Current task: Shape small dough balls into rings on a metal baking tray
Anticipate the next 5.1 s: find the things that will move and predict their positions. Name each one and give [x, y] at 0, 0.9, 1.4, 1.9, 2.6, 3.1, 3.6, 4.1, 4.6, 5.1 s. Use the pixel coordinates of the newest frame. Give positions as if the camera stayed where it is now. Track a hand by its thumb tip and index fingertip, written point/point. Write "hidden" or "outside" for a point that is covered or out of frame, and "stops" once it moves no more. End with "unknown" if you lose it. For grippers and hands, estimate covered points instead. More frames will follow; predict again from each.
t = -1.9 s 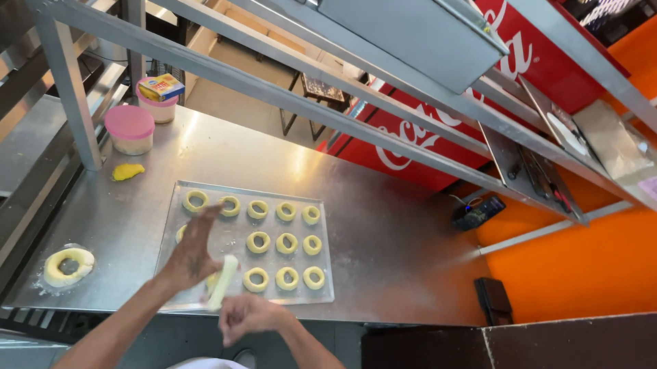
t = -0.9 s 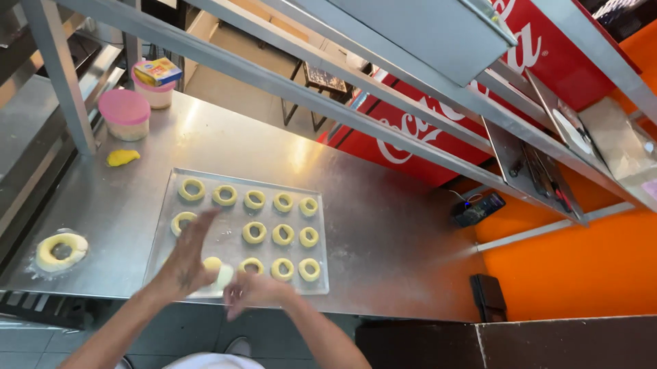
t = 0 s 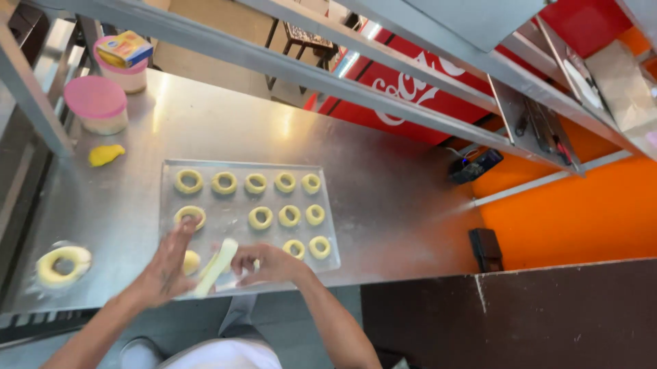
pale yellow dough ring: [216, 268] [245, 218] [234, 224] [235, 226] [227, 227] stops
pale yellow dough piece: [189, 262] [189, 262] [189, 262] [189, 262] [189, 262] [189, 262] [215, 269] [223, 270] [251, 266] [276, 247]
left hand: [211, 288]/[191, 224] [238, 216]/[244, 195] [223, 212]/[231, 197] [227, 235]/[232, 225] [146, 322]/[134, 302] [142, 318]/[135, 297] [160, 304]/[148, 284] [181, 298]/[165, 277] [241, 274]/[244, 267] [271, 251]/[273, 236]
right hand: [237, 285]/[235, 273] [315, 236]/[318, 218] [316, 262]/[320, 243] [304, 312]/[311, 289] [242, 276]/[225, 263] [244, 274]/[225, 264] [233, 289]/[219, 270] [233, 285]/[233, 276] [261, 270]/[253, 261] [276, 259]/[279, 246]

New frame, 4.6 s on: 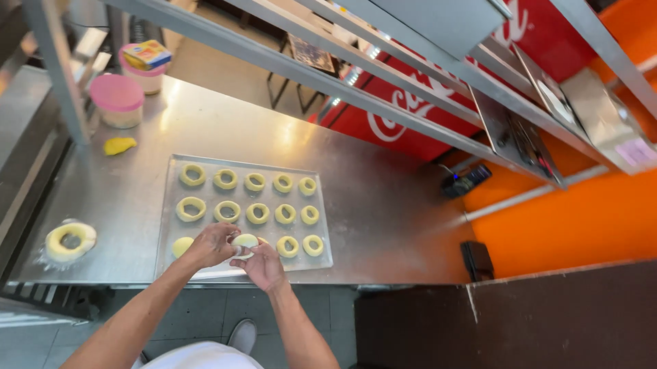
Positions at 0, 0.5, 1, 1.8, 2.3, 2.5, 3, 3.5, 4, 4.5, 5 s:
pale yellow dough piece: [244, 245] [268, 228] [263, 219] [272, 246] [267, 240] [261, 238] [268, 246] [280, 245] [250, 248] [230, 261] [239, 264]
left hand: [234, 250]/[237, 244] [263, 231]/[267, 218] [259, 225]/[262, 210] [262, 249]/[276, 223] [263, 242]/[269, 233] [255, 239]/[263, 228] [259, 245]/[271, 237] [270, 253]/[278, 226] [241, 249]/[246, 201] [240, 245]/[222, 188] [236, 283]/[224, 221]
right hand: [253, 250]/[246, 241] [268, 238]/[272, 225] [267, 228]/[268, 221] [260, 267]/[267, 239] [271, 242]/[266, 253] [270, 241]/[264, 257] [271, 251]/[267, 263] [280, 266]/[280, 233] [252, 278]/[237, 241] [239, 321]/[211, 283] [252, 284]/[231, 245]

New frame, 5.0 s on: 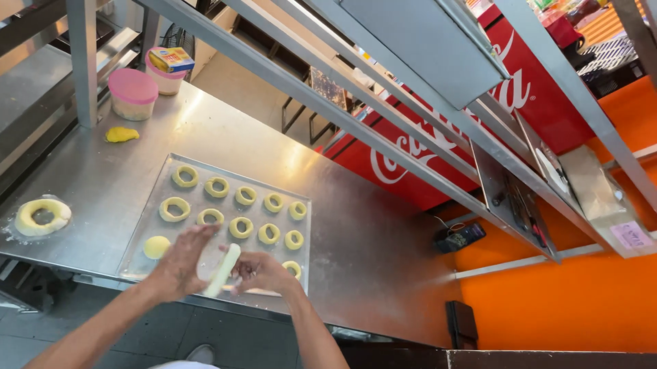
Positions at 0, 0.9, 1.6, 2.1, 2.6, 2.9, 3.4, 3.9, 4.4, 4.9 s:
pale yellow dough piece: [223, 271] [210, 279] [223, 261] [209, 260] [213, 250] stops
left hand: [215, 290]/[218, 224] [225, 260]/[218, 199] [223, 264]/[237, 246] [208, 243]/[216, 246] [199, 262]/[213, 248] [198, 259]/[203, 261] [217, 240]/[228, 240] [213, 244]/[217, 245] [191, 242]/[200, 225] [92, 290]/[97, 272]
right hand: [231, 292]/[220, 249] [205, 341]/[207, 330] [278, 297]/[286, 274] [260, 304]/[270, 288] [268, 310]/[277, 296] [262, 296]/[267, 279] [259, 320]/[265, 304] [260, 327]/[267, 312] [252, 313]/[257, 298] [172, 267]/[172, 244]

